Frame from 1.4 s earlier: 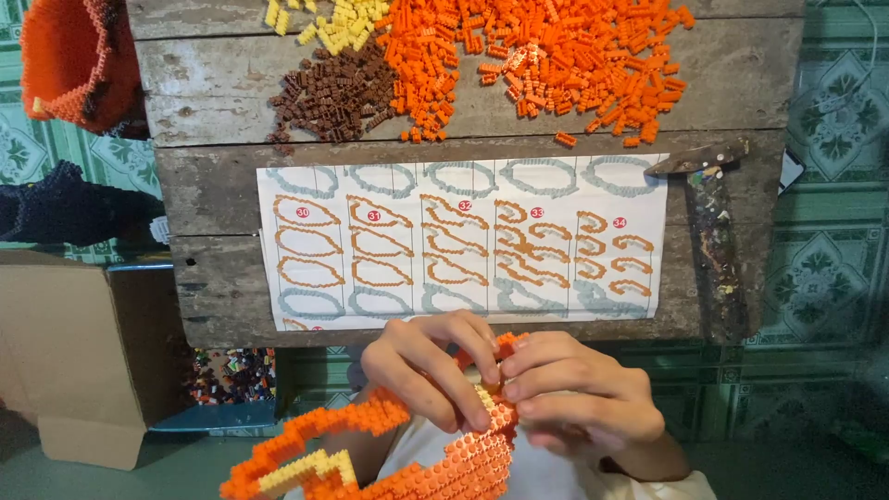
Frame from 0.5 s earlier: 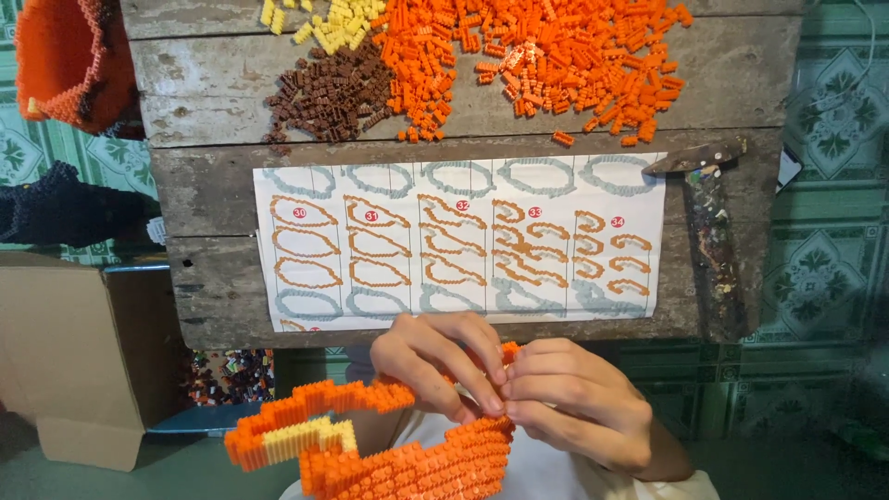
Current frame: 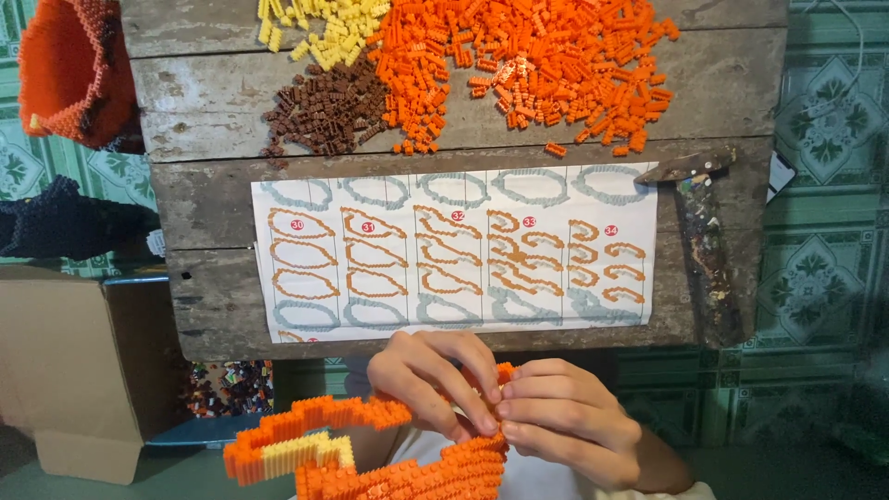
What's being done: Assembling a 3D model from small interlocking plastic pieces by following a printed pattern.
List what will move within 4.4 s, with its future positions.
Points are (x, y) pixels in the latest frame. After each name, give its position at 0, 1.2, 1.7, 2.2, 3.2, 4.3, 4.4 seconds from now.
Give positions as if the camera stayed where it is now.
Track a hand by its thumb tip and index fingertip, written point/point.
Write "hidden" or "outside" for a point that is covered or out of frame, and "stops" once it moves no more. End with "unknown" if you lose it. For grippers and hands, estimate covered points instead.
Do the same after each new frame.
orange and yellow brick model section: (382, 444) (461, 391) (479, 341) (480, 334) (495, 337) (498, 343) (498, 344)
left hand: (466, 439)/(463, 438) (338, 348)/(367, 313) (402, 353)/(398, 299) (429, 356)/(428, 304) (479, 374)/(479, 350) (476, 383)/(479, 368) (474, 381)/(479, 367)
right hand: (507, 446)/(500, 427) (554, 389)/(549, 340) (565, 358)/(575, 314) (566, 355)/(580, 316) (568, 359)/(578, 320) (573, 367)/(582, 327) (572, 367)/(581, 327)

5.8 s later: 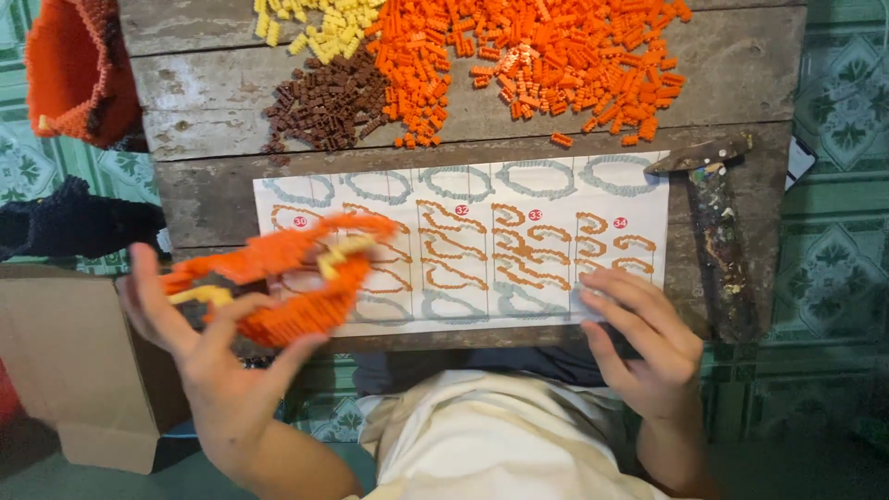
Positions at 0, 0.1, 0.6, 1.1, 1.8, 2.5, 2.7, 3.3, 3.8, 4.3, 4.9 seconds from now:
orange and yellow brick model section: (285, 278) (255, 265) (159, 157) (177, 74) (190, 100) stops
short strip of orange bricks: (561, 140) (561, 140) (561, 140) (561, 140) (561, 134) (523, 247) (510, 263) (489, 253) (498, 263) stops
left hand: (330, 334)/(276, 305) (301, 317)/(244, 303) (222, 175)/(158, 190) (223, 119)/(157, 131) (481, 212)/(460, 201) (501, 244)/(498, 233) (498, 265)/(501, 257) (475, 247)/(467, 243) (482, 255)/(474, 256) (482, 256)/(480, 255) (487, 254)/(483, 255)
right hand: (579, 324)/(582, 296) (578, 325)/(579, 300) (559, 318)/(557, 292) (557, 321)/(552, 294) (568, 148)/(567, 120) (533, 250)/(531, 254) (512, 261)/(512, 263) (598, 127)/(601, 118) (548, 255)/(541, 252) (520, 271)/(517, 274) (510, 274)/(510, 269)

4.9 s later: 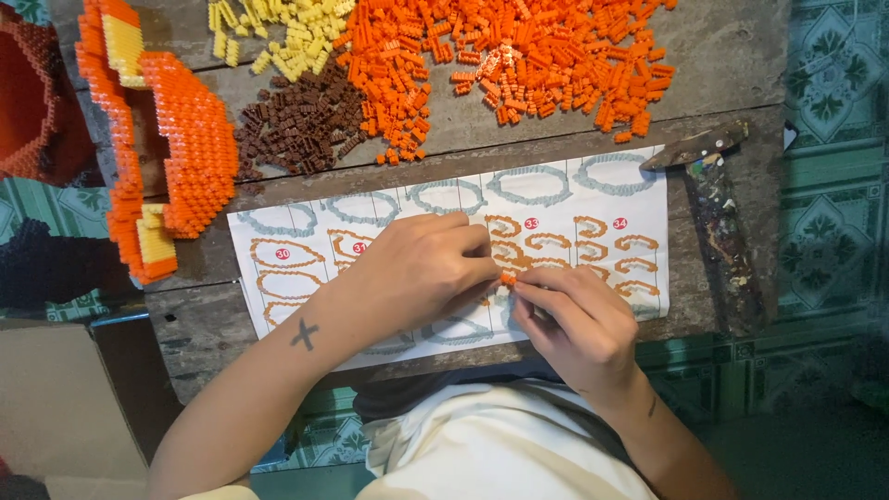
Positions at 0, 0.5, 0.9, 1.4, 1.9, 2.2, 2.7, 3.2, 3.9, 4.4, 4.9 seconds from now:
short strip of orange bricks: hidden hidden hidden hidden hidden hidden hidden hidden hidden (560, 111) (504, 225)
left hand: (489, 271)/(485, 272) (490, 272)/(486, 273) (484, 281)/(480, 275) (490, 278)/(479, 274) (490, 275)/(481, 271) (453, 245)/(450, 238) (459, 253)/(443, 250) (457, 243)/(446, 244) (551, 93)/(553, 91) (547, 117)/(531, 112) (492, 233)/(491, 225)
right hand: (513, 288)/(513, 285) (513, 281)/(512, 282) (519, 301)/(511, 282) (581, 293)/(579, 274) (577, 293)/(574, 273) (561, 302)/(543, 278) (533, 294)/(515, 266) (595, 257)/(584, 252) (618, 116)/(622, 116) (625, 150)/(607, 140) (528, 234)/(517, 231)

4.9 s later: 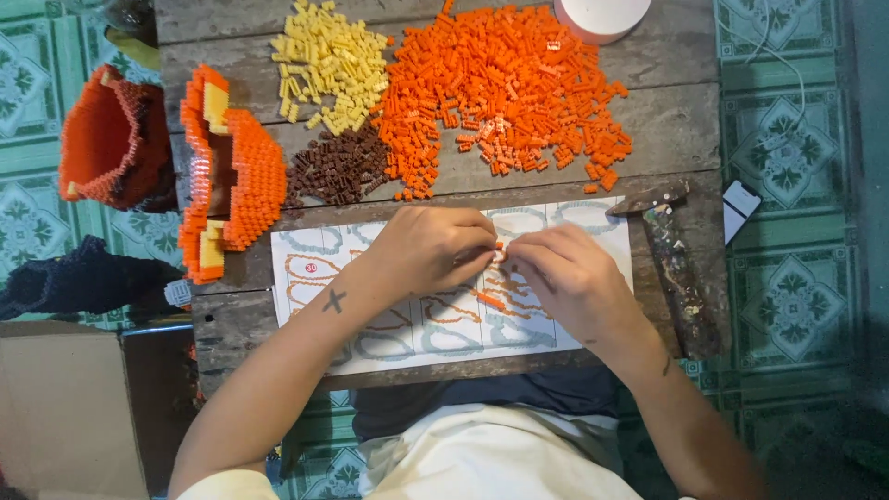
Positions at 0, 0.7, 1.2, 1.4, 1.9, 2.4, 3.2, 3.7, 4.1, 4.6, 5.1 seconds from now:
left hand: (489, 253)/(488, 248) (489, 247)/(490, 241) (489, 242)/(490, 237) (486, 243)/(491, 236) (484, 243)/(481, 243) (480, 247)/(488, 245) (482, 244)/(492, 242) (484, 246)/(499, 217) (481, 243)/(493, 220) (486, 240)/(488, 233) (478, 249)/(484, 240)
right hand: (518, 253)/(509, 250) (517, 240)/(508, 238) (511, 244)/(502, 234) (564, 187)/(550, 181) (557, 204)/(552, 192) (523, 247)/(515, 244) (522, 245)/(517, 245) (518, 248)/(512, 246) (527, 246)/(513, 235) (519, 253)/(500, 234) (545, 244)/(522, 241)

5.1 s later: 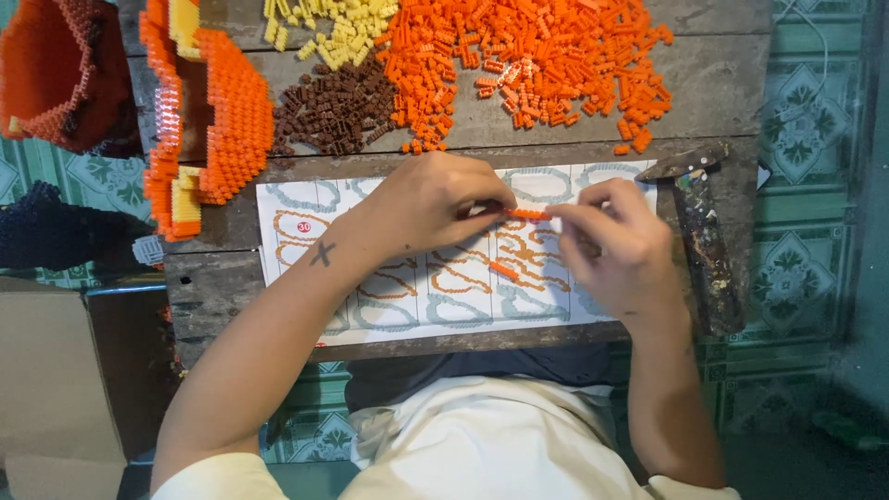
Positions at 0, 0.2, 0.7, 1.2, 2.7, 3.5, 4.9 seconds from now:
short strip of orange bricks: (528, 214) (520, 221) (518, 236) (517, 240) (524, 238) (523, 236) (557, 239)
left hand: (500, 221)/(508, 210) (491, 222)/(508, 217) (497, 228)/(507, 218) (488, 235)/(490, 232) (499, 231)/(500, 233) (499, 232)/(501, 232) (486, 291)/(494, 267)
right hand: (573, 217)/(549, 213) (607, 156)/(597, 120) (577, 174)/(578, 152) (577, 267)/(575, 244) (540, 240)/(537, 241) (535, 243)/(531, 240) (577, 258)/(574, 237)

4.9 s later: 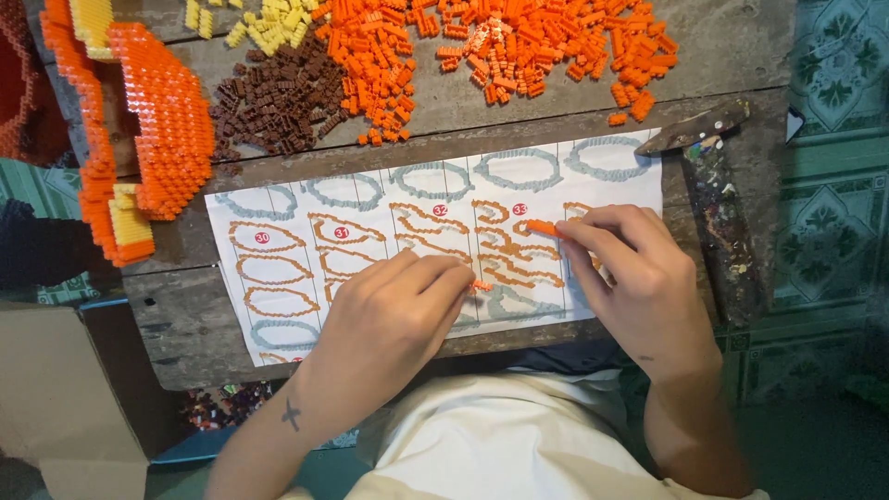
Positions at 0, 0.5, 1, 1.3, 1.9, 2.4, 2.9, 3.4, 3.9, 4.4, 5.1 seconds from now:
short strip of orange bricks: (479, 285) (474, 291) (497, 294) (501, 294) (498, 286) (502, 287) (491, 281) (488, 283) (488, 282) (498, 246) (493, 248)
short strip of orange bricks: (543, 228) (543, 249) (511, 279) (506, 277) (499, 279) (503, 284) (492, 279) (489, 280) (488, 280) (500, 243) (494, 245)
paint-spattered hammer: (717, 200) (717, 200) (717, 200) (717, 200) (717, 200) (717, 200) (717, 200) (717, 200) (717, 200) (717, 200) (574, 275)
left hand: (459, 299)/(465, 273) (459, 320)/(479, 300) (496, 312)/(490, 276) (496, 313)/(490, 277) (498, 310)/(488, 280) (497, 307)/(493, 283) (493, 305)/(477, 253) (488, 304)/(480, 273) (496, 305)/(487, 276) (476, 261)/(476, 243) (480, 260)/(474, 239)
right hand: (568, 248)/(562, 226) (557, 277)/(556, 245) (528, 308)/(527, 278) (524, 308)/(525, 283) (517, 307)/(518, 281) (517, 311)/(521, 287) (517, 303)/(510, 280) (516, 303)/(513, 282) (516, 296)/(515, 278) (697, 233)/(757, 166) (604, 321)/(596, 272)

